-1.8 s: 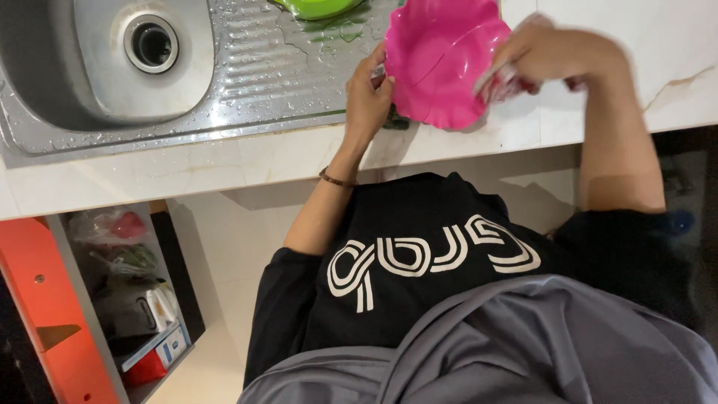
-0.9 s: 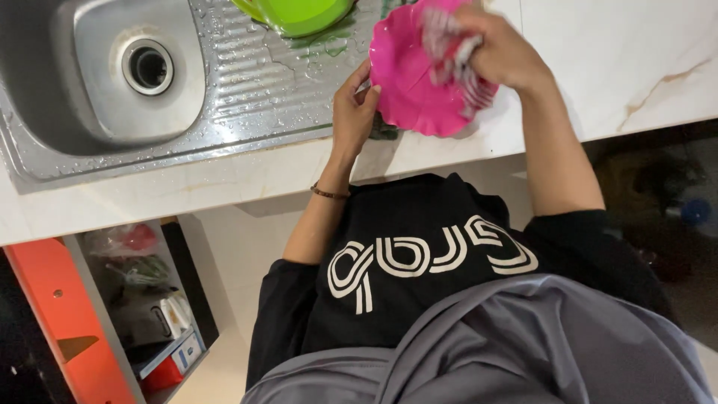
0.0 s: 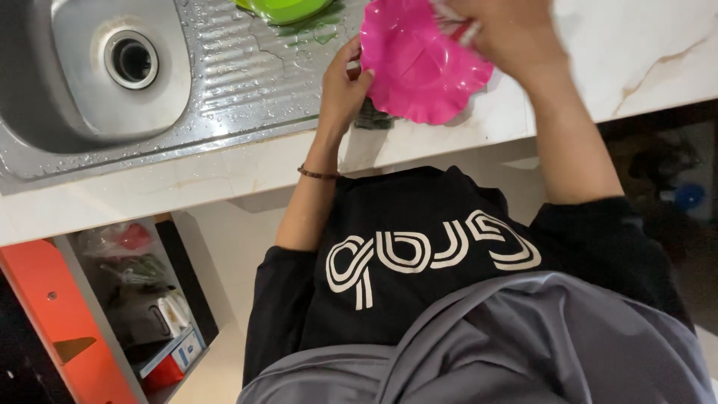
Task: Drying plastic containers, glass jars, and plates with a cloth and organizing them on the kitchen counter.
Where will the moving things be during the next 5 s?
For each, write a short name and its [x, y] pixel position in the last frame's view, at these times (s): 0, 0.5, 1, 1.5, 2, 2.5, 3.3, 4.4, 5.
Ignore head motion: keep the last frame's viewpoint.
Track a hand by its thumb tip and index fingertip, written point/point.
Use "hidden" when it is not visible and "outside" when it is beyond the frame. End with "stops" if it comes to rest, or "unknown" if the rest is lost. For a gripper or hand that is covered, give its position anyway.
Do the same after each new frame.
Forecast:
pink scalloped plastic bowl: [424, 56] [424, 59] [426, 67] [429, 67] [420, 76] [442, 51] outside outside outside
red and white checked cloth: [458, 22] [449, 84] [491, 156] [538, 77] [488, 110] [562, 133] outside outside outside
left hand: [371, 73]/[363, 33] [368, 75]/[362, 40] [377, 84]/[374, 50] [378, 80]/[373, 41] [373, 82]/[372, 46] [402, 68]/[394, 35] outside outside [331, 74]/[321, 61]
right hand: [465, 32]/[456, 27] [424, 113]/[412, 95] [487, 146]/[479, 136] [541, 70]/[548, 58] [450, 118]/[440, 105] [578, 117]/[576, 95] outside outside outside

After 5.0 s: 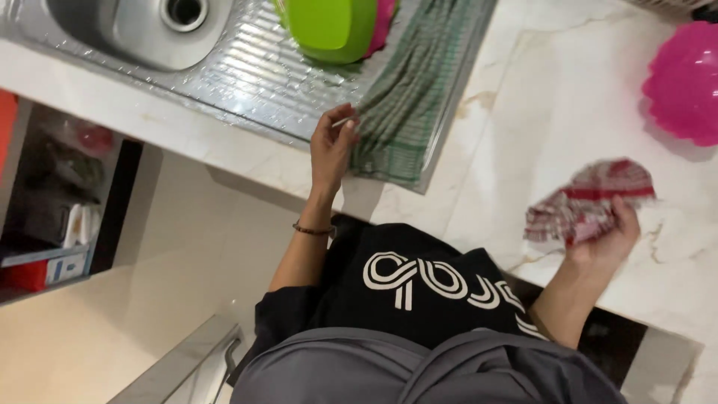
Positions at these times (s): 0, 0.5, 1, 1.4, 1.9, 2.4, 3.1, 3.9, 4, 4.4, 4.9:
pink scalloped plastic bowl: [381, 25] [381, 25] [381, 25] [381, 25] [381, 25] [305, 15] [297, 19] [309, 33] [307, 36] [304, 38] outside
red and white checked cloth: [589, 202] [392, 74] [361, 55] [393, 121] [396, 150] [378, 12] outside [390, 23] [394, 15] outside outside
green square plastic bowl: [332, 25] [332, 25] [313, 23] [315, 87] [235, 106] stops
left hand: [352, 122]/[350, 107] [269, 59]/[254, 34] [280, 39]/[265, 9] [288, 109]/[278, 56] [249, 107]/[262, 80] [249, 34]/[237, 13] [263, 42]/[213, 3] [243, 17]/[250, 12] [242, 14]/[254, 15] [243, 17]/[247, 11] outside
right hand: [619, 202]/[621, 177] [391, 58]/[394, 40] [348, 39]/[358, 26] [372, 125]/[391, 93] [385, 145]/[397, 114] outside outside outside outside [318, 9]/outside [347, 20]/outside

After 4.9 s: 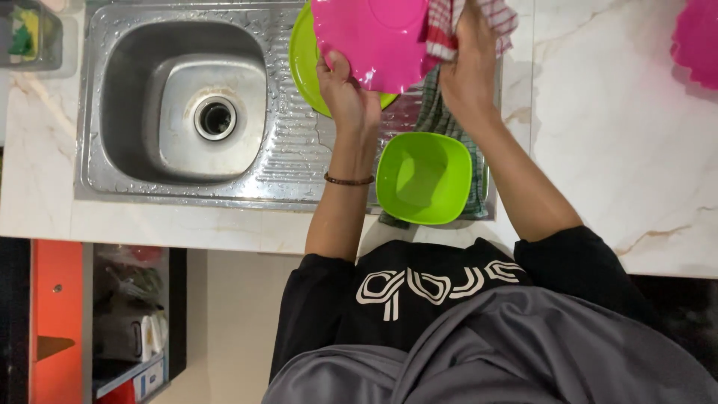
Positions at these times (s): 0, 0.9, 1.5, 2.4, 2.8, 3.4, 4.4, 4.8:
pink scalloped plastic bowl: [376, 31] [394, 38] [396, 40] [433, 71] [475, 63] [477, 68] [466, 77] [470, 81]
red and white checked cloth: [466, 28] [452, 55] [465, 130] [538, 94] [462, 80] [439, 87] [501, 136] [498, 94]
left hand: [332, 51]/[332, 38] [352, 68]/[349, 53] [326, 83]/[324, 62] [356, 125]/[353, 117] [382, 115]/[391, 106] [345, 134]/[386, 102] [348, 96]/[355, 106] [353, 101]/[363, 105]
right hand: [458, 56]/outside [444, 77]/[438, 55] [461, 128]/[457, 103] [547, 87]/[542, 70] [425, 126]/[420, 103] [419, 134]/[402, 107] [496, 158]/[490, 146] [505, 110]/[512, 84]

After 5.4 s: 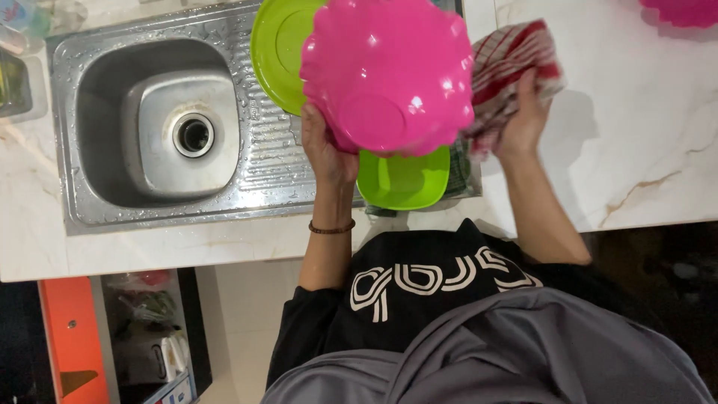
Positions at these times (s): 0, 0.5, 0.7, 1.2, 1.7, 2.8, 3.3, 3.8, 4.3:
pink scalloped plastic bowl: [387, 74] [416, 74] [416, 48] [415, 61] [430, 68] [421, 65] [427, 72] [423, 75] [420, 63]
red and white checked cloth: [510, 79] [477, 94] [472, 65] [457, 83] [423, 38] [468, 43] [413, 79] [428, 79] [442, 78]
left hand: [307, 107]/[319, 92] [353, 82]/[337, 46] [367, 85]/[357, 52] [380, 102]/[375, 75] [389, 90]/[375, 62] [374, 53]/[372, 33] [372, 40]/[382, 39] [379, 47]/[373, 41] [374, 43]/[368, 33]
right hand: [510, 88]/[515, 71] [442, 138]/[442, 134] [441, 106]/[434, 100] [445, 115]/[442, 63] [414, 74]/[400, 36] [455, 27]/[453, 29] [412, 113]/[388, 98] [477, 50]/[487, 54] [425, 108]/[415, 102]

